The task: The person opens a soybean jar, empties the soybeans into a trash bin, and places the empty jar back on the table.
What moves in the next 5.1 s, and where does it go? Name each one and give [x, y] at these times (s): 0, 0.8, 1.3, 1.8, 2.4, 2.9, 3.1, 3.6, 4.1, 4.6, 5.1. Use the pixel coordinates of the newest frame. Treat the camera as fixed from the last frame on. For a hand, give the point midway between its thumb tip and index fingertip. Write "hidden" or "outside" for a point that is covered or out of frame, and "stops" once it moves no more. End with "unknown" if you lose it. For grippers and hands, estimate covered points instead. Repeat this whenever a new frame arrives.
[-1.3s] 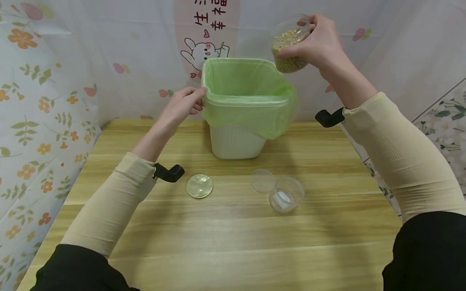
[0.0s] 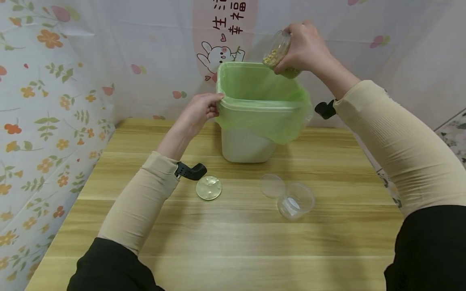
clear plastic jar: [282, 54] [278, 55] [276, 54] [277, 52] [276, 51] [275, 50] [275, 49] [274, 48] [273, 48] [271, 49] [269, 49]
right hand: [285, 48] [282, 51] [280, 49] [280, 48] [280, 47] [281, 45] [282, 43] [280, 41] [281, 37] [273, 34] [269, 38]

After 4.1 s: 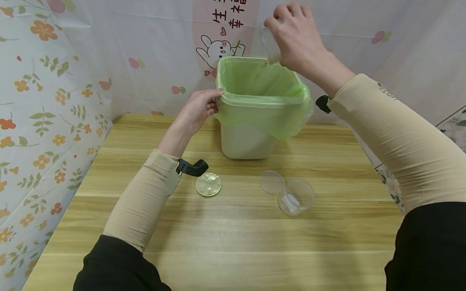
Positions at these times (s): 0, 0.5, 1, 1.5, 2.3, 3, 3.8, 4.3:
clear plastic jar: [275, 42] [272, 43] [271, 43] [286, 41] [321, 58] [286, 125] [247, 178] hidden
left hand: [226, 93] [226, 92] [226, 93] [226, 93] [227, 92] [225, 91] [212, 117] unknown
right hand: [283, 31] [275, 27] [271, 32] [289, 36] [318, 55] [289, 122] [250, 178] unknown

